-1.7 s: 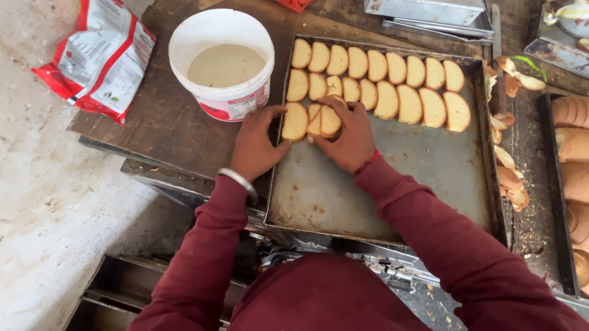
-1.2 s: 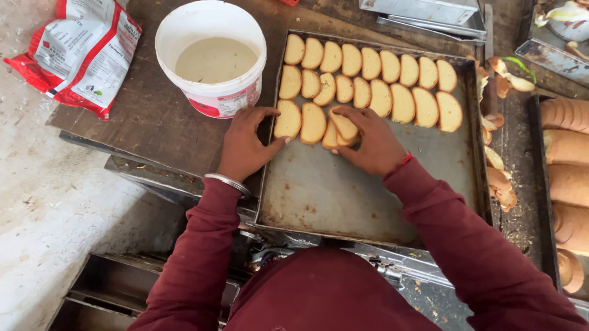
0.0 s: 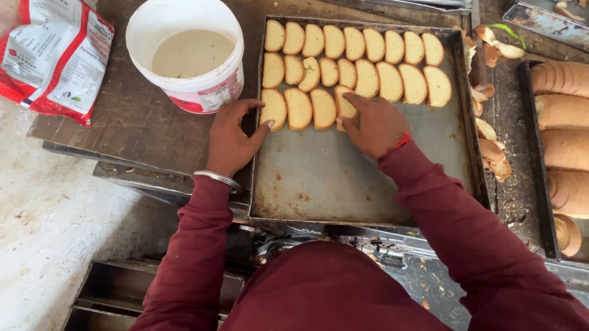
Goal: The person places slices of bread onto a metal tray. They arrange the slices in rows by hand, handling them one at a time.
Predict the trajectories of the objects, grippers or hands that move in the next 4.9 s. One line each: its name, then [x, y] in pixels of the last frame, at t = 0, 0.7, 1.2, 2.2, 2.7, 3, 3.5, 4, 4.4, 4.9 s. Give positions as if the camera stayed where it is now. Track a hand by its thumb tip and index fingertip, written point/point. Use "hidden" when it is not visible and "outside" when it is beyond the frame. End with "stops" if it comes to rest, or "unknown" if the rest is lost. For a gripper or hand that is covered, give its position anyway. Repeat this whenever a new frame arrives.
stack of bread slices: hidden hidden outside outside outside outside outside outside [430, 118] [424, 106]
left hand: [270, 124]/[260, 107] [267, 122]/[260, 107] [272, 124]/[266, 109] [281, 157]/[275, 137] unknown
right hand: [344, 122]/[348, 96] [377, 144]/[372, 116] [441, 182]/[446, 155] outside outside outside outside outside [451, 109]/[432, 113] [409, 120]/[433, 78]

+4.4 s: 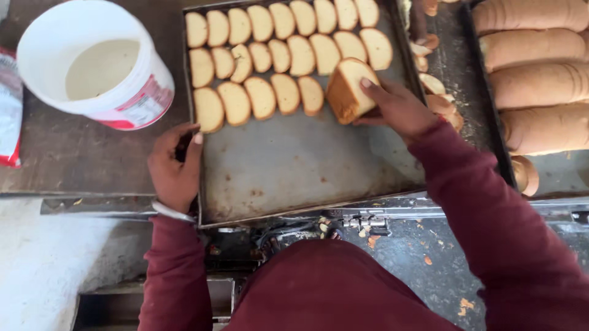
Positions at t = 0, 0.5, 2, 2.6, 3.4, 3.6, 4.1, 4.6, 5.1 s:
stack of bread slices: [352, 90] [336, 80] [390, 76] [396, 111] [411, 111] [400, 93] [266, 143] [280, 153] [277, 168]
bread slice: hidden hidden hidden hidden hidden hidden [256, 182] [241, 180] [215, 153]
left hand: [196, 136]/[191, 126] [197, 135]/[190, 127] [198, 137]/[193, 129] [196, 134]/[193, 127] [199, 139]/[195, 132] [198, 139]/[194, 131] [203, 134]/[197, 126] [246, 190]/[221, 129] [222, 180]/[206, 146]
right hand: [368, 77]/[356, 84] [325, 97]/[338, 47] [381, 96]/[400, 54] [395, 122]/[418, 87] [396, 120]/[430, 93] [389, 103]/[423, 75] [263, 159]/[277, 117] [271, 160]/[279, 122] [274, 181]/[262, 150]

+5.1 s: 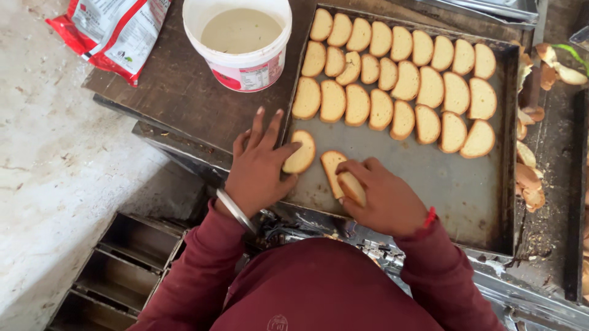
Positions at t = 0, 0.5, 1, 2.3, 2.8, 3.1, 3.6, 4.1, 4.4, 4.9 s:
stack of bread slices: [352, 188] [346, 175] [345, 166] hidden hidden hidden hidden hidden hidden hidden
bread slice: [299, 153] [300, 142] [298, 133] [289, 142] stops
bread slice: [334, 169] [329, 161] [324, 142] [315, 143] stops
bread slice: hidden hidden hidden [386, 154] [361, 151] [356, 153] stops
small bread slice: hidden hidden hidden hidden hidden outside outside outside [470, 198] [382, 158]
left hand: [295, 179]/[295, 144] [308, 169]/[304, 133] [311, 165]/[313, 136] [337, 179]/[340, 147] [348, 189]/[353, 155] [361, 206]/[366, 168] [368, 203]/[366, 166] [367, 204]/[365, 168] [361, 204]/[354, 166] [354, 199]/[350, 168]
right hand: [344, 199]/[344, 166] [335, 185]/[344, 155] [334, 164]/[343, 143] [375, 161]/[390, 133] [370, 175]/[374, 147] [438, 200]/[452, 179] outside outside [475, 214]/[501, 201] [388, 192]/[396, 164]

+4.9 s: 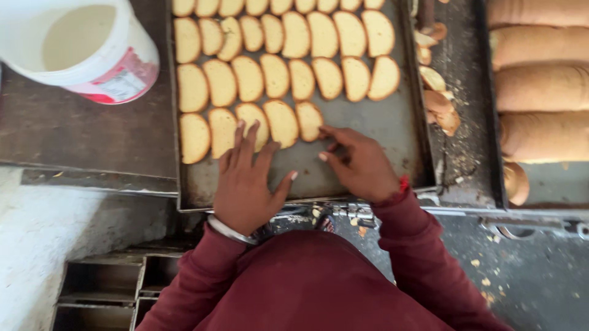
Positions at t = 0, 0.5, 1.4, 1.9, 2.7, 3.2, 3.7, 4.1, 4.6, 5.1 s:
small bread end slice: [515, 183] [515, 183] [523, 159] [504, 149] [357, 151] [340, 121] [342, 111] stops
left hand: [292, 175]/[277, 144] [293, 170]/[283, 140] [296, 173]/[286, 145] [297, 175]/[288, 148] [298, 175]/[286, 151] [298, 176]/[287, 153] [337, 184]/[334, 153] [370, 196]/[364, 147] [357, 190]/[350, 143] [362, 191]/[356, 143]
right hand: [325, 155]/[325, 123] [524, 167]/[542, 162] [531, 174]/[552, 143] [508, 157]/[519, 150] [383, 138]/[369, 120] [344, 138]/[348, 114] [484, 177]/[501, 159] [512, 214]/[534, 202] [531, 183]/[559, 177] [517, 177]/[549, 171]

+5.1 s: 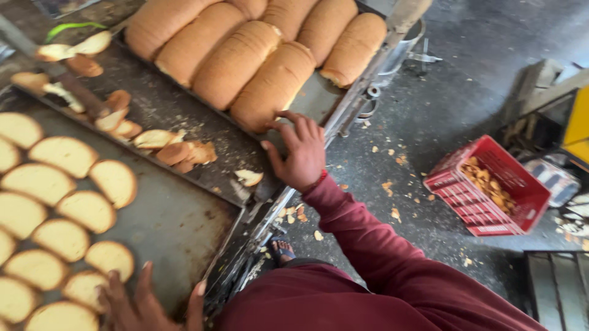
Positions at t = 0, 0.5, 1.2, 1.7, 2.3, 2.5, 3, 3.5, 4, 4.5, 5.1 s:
sliced half loaf of bread: [264, 97] [264, 97] [261, 90] [266, 92] [255, 88] [239, 92] [143, 220] [133, 265] [136, 268] [124, 228] [127, 229]
left hand: [201, 282]/[146, 265] [196, 286]/[139, 265] [184, 294]/[134, 276] [185, 296]/[140, 279] outside unknown
right hand: [265, 144]/[269, 124] [255, 125]/[268, 86] [254, 122]/[269, 76] [257, 126]/[267, 71] [247, 122]/[263, 72] [231, 119]/[227, 74] [107, 208]/[102, 169] [134, 272]/[102, 248] [145, 305]/[92, 274] [103, 220]/[72, 206] [138, 265]/[84, 223]

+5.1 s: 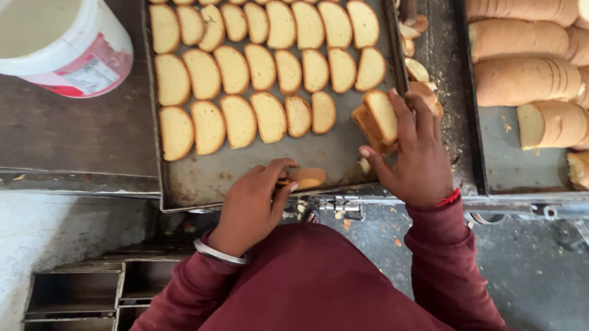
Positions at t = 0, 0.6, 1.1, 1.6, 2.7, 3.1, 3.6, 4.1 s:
sliced half loaf of bread: [377, 120] [360, 105] [392, 98] [375, 94] [248, 172] [165, 191] [153, 179] [162, 165]
crusty bread end pieces: [305, 177] [306, 181] [302, 183] [303, 183] [121, 155] [129, 107] [121, 109] [127, 109]
left hand: [292, 186]/[292, 164] [292, 187]/[294, 167] [290, 190]/[292, 172] [288, 190]/[293, 171] [110, 178]/[89, 162] [109, 118]/[99, 103] [104, 122]/[97, 109] [109, 121]/[102, 110]
right hand: [364, 151]/[397, 94] [346, 131]/[361, 77] [373, 118]/[409, 66] [368, 121]/[385, 69] [255, 193]/[241, 144] [192, 204]/[144, 168] [185, 193]/[120, 180] [173, 190]/[129, 138]

